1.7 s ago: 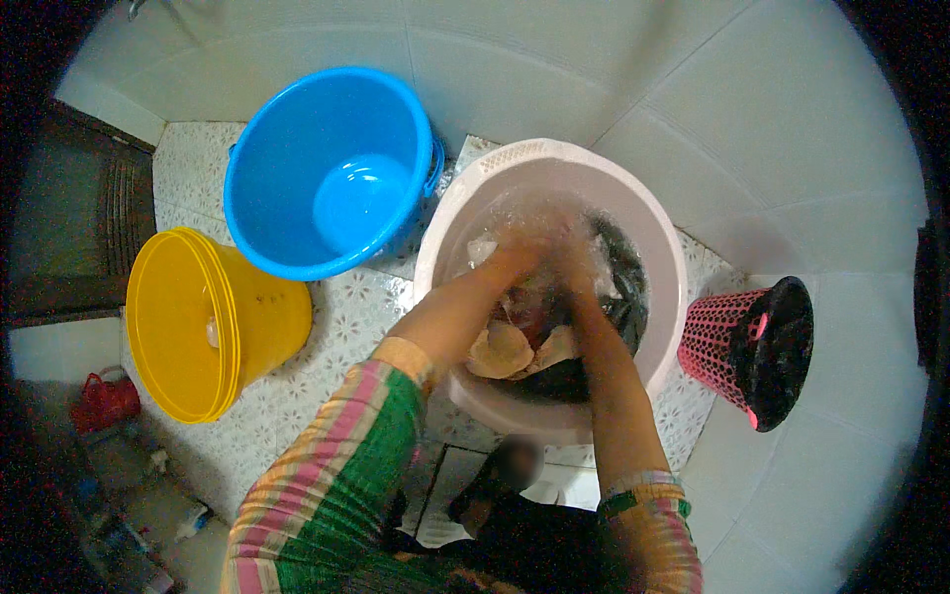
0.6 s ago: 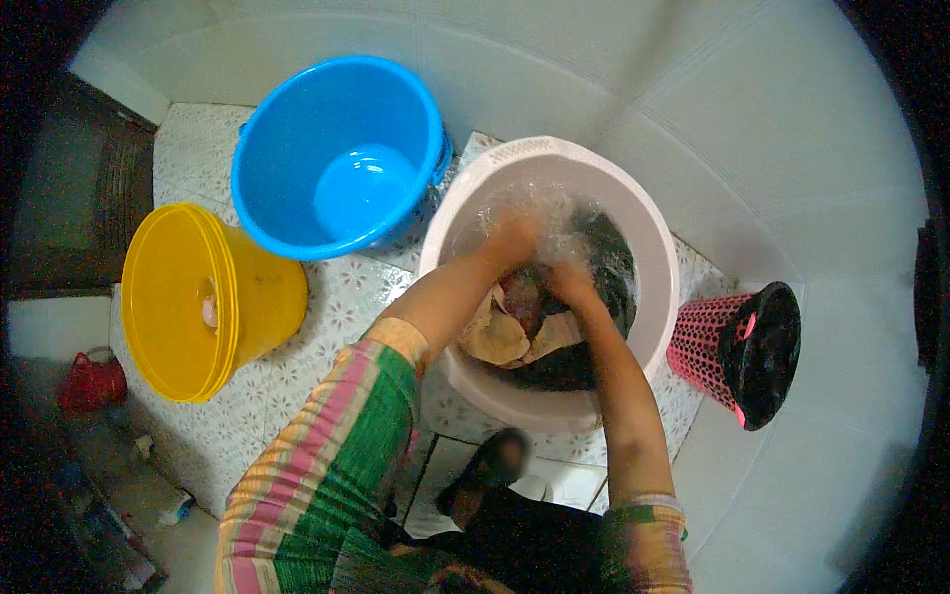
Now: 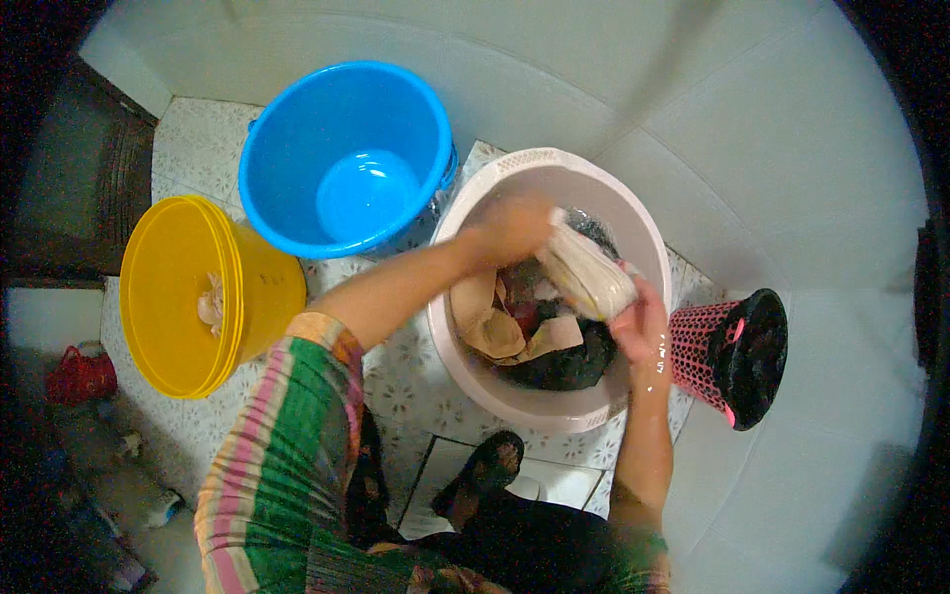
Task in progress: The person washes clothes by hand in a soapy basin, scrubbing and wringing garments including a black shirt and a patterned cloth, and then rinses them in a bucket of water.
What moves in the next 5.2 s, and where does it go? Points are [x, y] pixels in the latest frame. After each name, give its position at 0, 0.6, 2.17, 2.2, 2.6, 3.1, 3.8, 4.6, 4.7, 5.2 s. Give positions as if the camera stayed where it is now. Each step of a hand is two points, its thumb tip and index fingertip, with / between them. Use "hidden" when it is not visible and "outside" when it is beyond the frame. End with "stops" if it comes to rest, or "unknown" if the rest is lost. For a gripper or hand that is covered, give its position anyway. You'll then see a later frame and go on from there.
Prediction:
small white garment with yellow trim: [585, 270] [546, 262] [635, 340] [634, 346] [594, 266] [598, 267] [630, 250] [534, 354] [529, 359] [532, 248]
left hand: [542, 231]/[548, 219] [547, 256]/[549, 239] [622, 346]/[643, 318] [630, 353]/[652, 324] [603, 229]/[618, 242] [589, 257]/[599, 230] [636, 224]/[639, 199] [542, 377]/[543, 377] [538, 383]/[541, 383] [571, 350]/[577, 343]
right hand: [636, 273]/[618, 262] [553, 265]/[561, 246] [610, 293]/[581, 282] [613, 294]/[586, 280] [608, 271]/[619, 247] [594, 280]/[620, 251] [658, 239]/[650, 225] [507, 402]/[502, 391] [504, 408]/[500, 400] [549, 186]/[548, 187]

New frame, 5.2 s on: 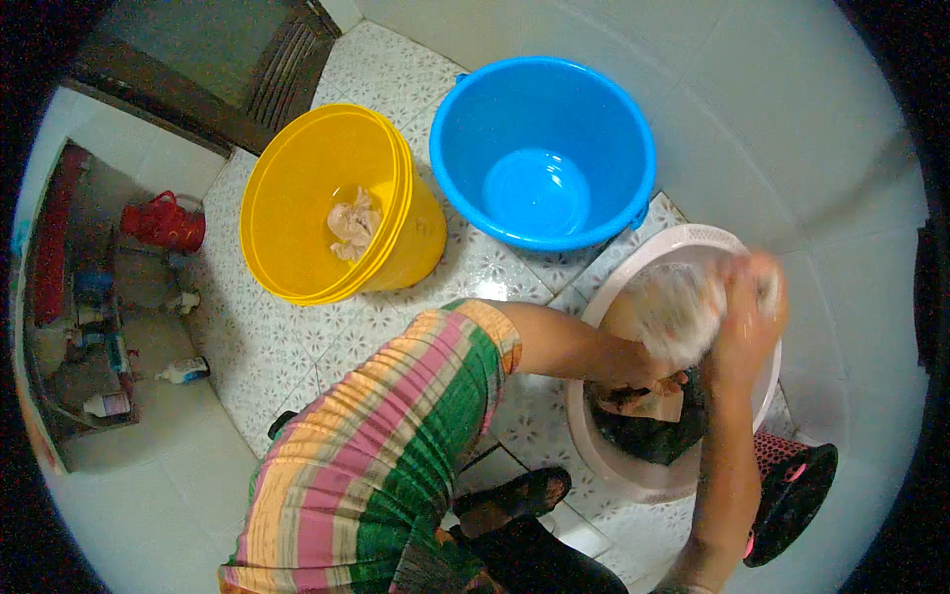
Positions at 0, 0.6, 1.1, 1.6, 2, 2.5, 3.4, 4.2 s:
small white garment with yellow trim: [683, 309] [356, 220] stops
beige bra: [638, 389] [622, 363] [678, 340] [699, 326] [692, 325] [717, 329] [677, 315] [715, 303]
left hand: [662, 415]/[669, 411] [647, 329]/[656, 312] [758, 342]/[762, 329] [710, 264]/[719, 244] [663, 321]/[668, 311] [681, 287]/[692, 279] [674, 308]/[681, 293] [697, 296]/[700, 275]
right hand: [735, 264]/[733, 264] [701, 298]/[707, 282] [644, 384]/[664, 356] [728, 369]/[745, 353] [691, 379]/[709, 364] [771, 389]/[788, 371] [688, 309]/[695, 302] [719, 314]/[724, 308]

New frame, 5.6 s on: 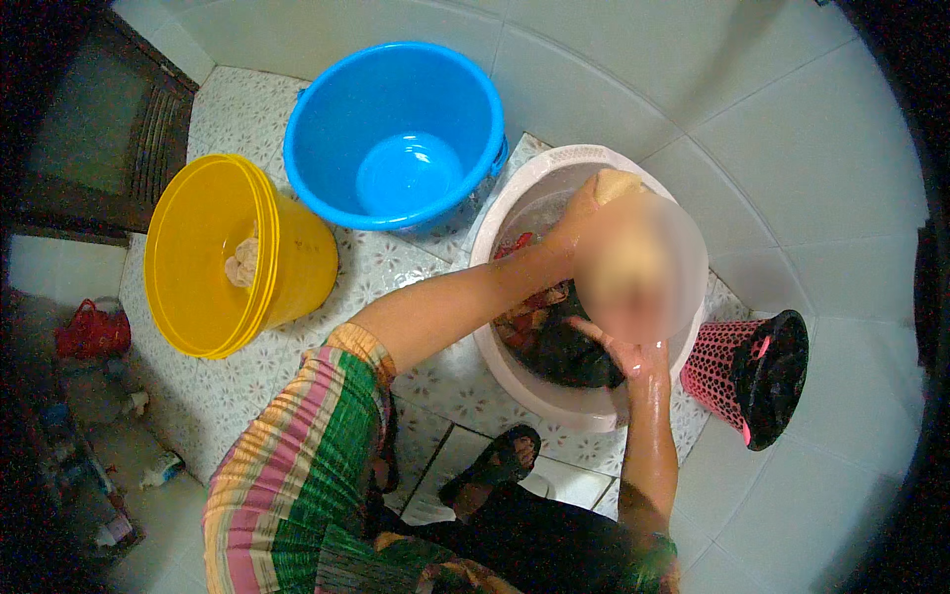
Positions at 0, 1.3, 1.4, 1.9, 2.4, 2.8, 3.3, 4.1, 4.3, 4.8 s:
beige bra: [623, 238] hidden hidden [540, 350] [624, 216] [662, 218] [634, 242] [171, 181] [232, 264] [232, 264]
black shirt: [572, 353] [572, 353] [572, 353] [572, 353] [572, 353] [572, 353] [572, 353] [572, 353] [572, 353] [587, 334]
left hand: [634, 210]/[635, 190] [620, 328]/[634, 314] [615, 339]/[628, 328] [588, 358]/[595, 353] [614, 184]/[641, 199] [687, 322]/[707, 296] [653, 215]/[665, 224] [628, 249]/[631, 256] [610, 259]/[608, 252] [546, 308]/[555, 292]
right hand: [658, 275]/[611, 262] [539, 321]/[542, 307] [538, 334]/[537, 323] [520, 373]/[523, 353] [614, 203]/[616, 188] [673, 228]/[662, 218] [601, 249]/[614, 230] [142, 128]/[168, 77] [270, 216]/[265, 172] [605, 322]/[622, 307]

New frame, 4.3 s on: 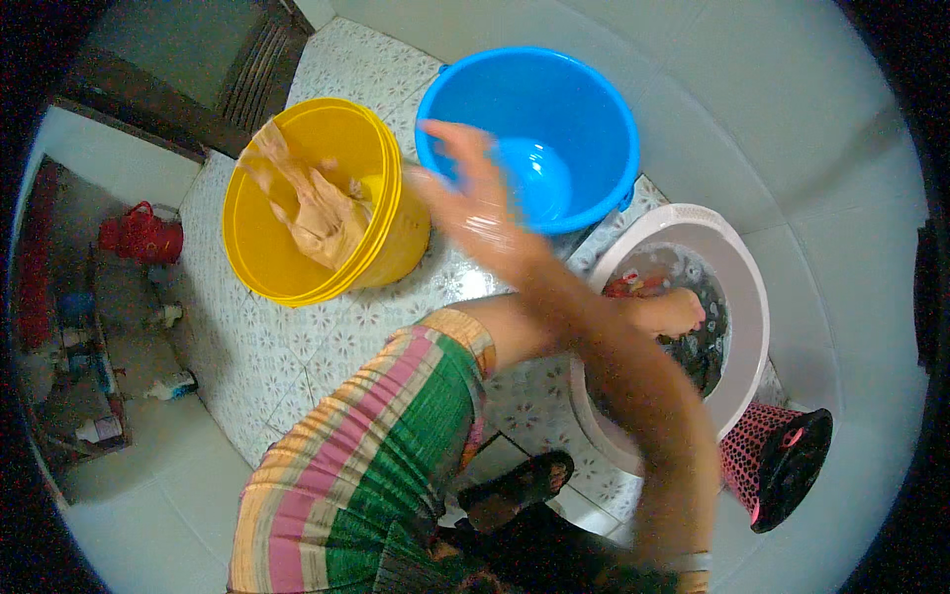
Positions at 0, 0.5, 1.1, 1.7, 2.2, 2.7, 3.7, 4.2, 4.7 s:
red and orange patterned cloth: [635, 285] [605, 347] [813, 348] [680, 296] [693, 298] [712, 351] [738, 392] [696, 345] [690, 326]
black shirt: [695, 350] [658, 384] [641, 379] [663, 371] stops
left hand: [698, 320]/[697, 313] [625, 348]/[635, 335] [834, 319]/[829, 331] [670, 303]/[686, 279] [747, 344]/[748, 334] [667, 270]/[670, 263] [743, 460]/[767, 445] [668, 310]/[688, 278] [677, 306]/[691, 283]
right hand: [417, 183]/[424, 136] [672, 376]/[689, 367] [628, 397]/[631, 387] [674, 313]/[696, 296] [713, 332]/[704, 325] [760, 365]/[747, 353] [737, 371]/[727, 360] [729, 362]/[751, 353] [688, 371]/[701, 360]

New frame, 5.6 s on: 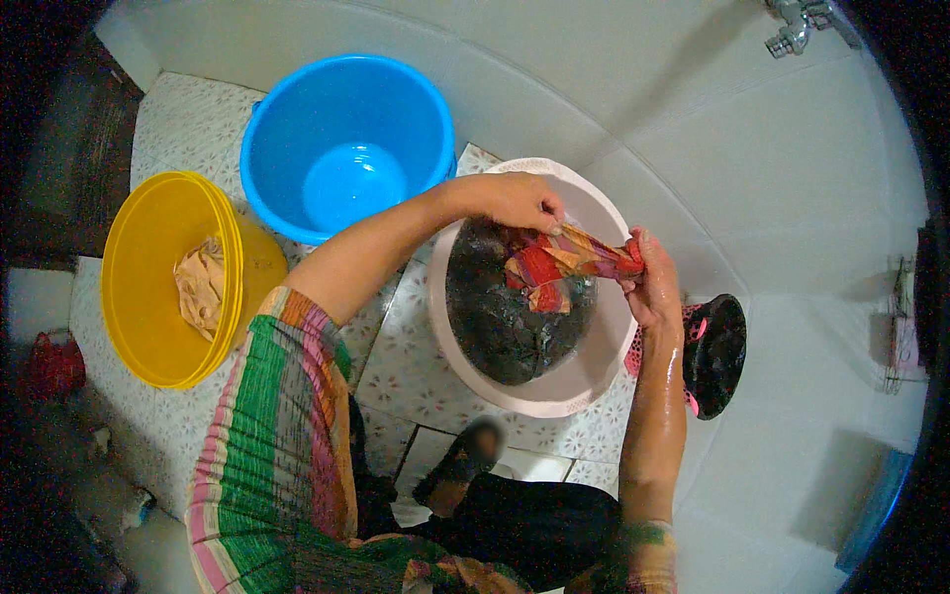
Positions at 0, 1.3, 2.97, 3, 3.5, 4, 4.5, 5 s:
red and orange patterned cloth: [572, 261] [525, 290] [692, 218] [696, 226] [531, 265] [542, 256] [629, 200] [545, 249]
left hand: [552, 236]/[554, 225] [494, 311]/[491, 303] [797, 89]/[797, 74] [797, 89]/[797, 74] [522, 269]/[512, 252] [523, 253]/[519, 246] [589, 97]/[611, 86] [524, 243]/[526, 226]
right hand: [642, 236]/[631, 235] [542, 371]/[537, 365] [878, 244]/[867, 223] [869, 244]/[858, 227] [538, 267]/[547, 260] [549, 274]/[557, 265] [733, 257]/[737, 252] [553, 270]/[564, 268]

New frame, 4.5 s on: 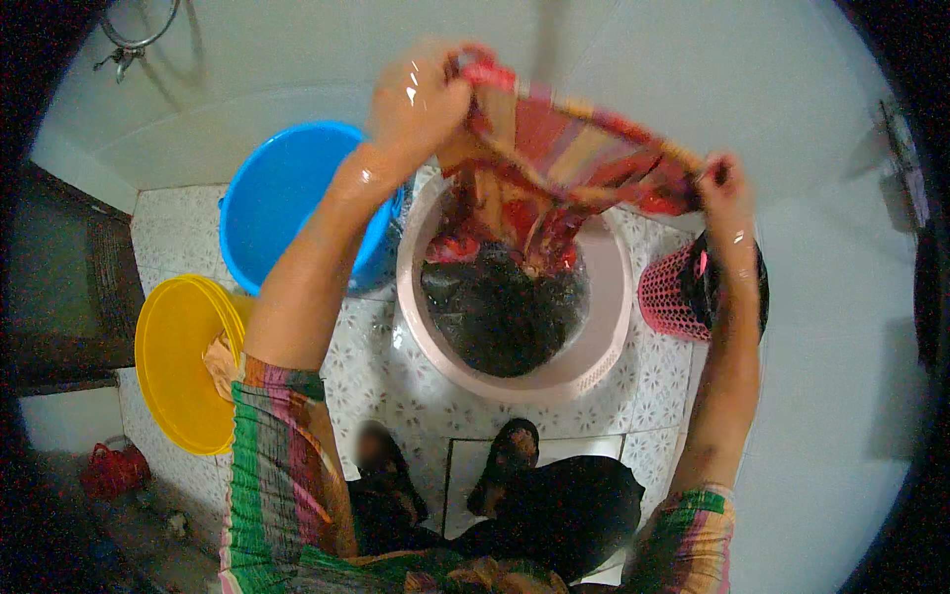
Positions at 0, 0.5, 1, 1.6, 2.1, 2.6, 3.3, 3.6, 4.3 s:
red and orange patterned cloth: [552, 160] [522, 237] [515, 234] [539, 236] [515, 237] [723, 254] [627, 230] [523, 256] [526, 249]
left hand: [457, 84]/[478, 62] [497, 239]/[494, 221] [503, 254]/[501, 252] [521, 228]/[522, 218] [503, 256]/[498, 253] [759, 186]/[770, 181] [630, 247]/[669, 185] [547, 223]/[553, 187] [514, 246]/[511, 234]
right hand: [699, 173]/[701, 167] [538, 254]/[550, 248] [523, 255]/[527, 252] [557, 211]/[561, 194] [528, 268]/[531, 234] [535, 263]/[550, 242] [629, 229]/[639, 188] [570, 232]/[600, 187] [528, 254]/[535, 233]

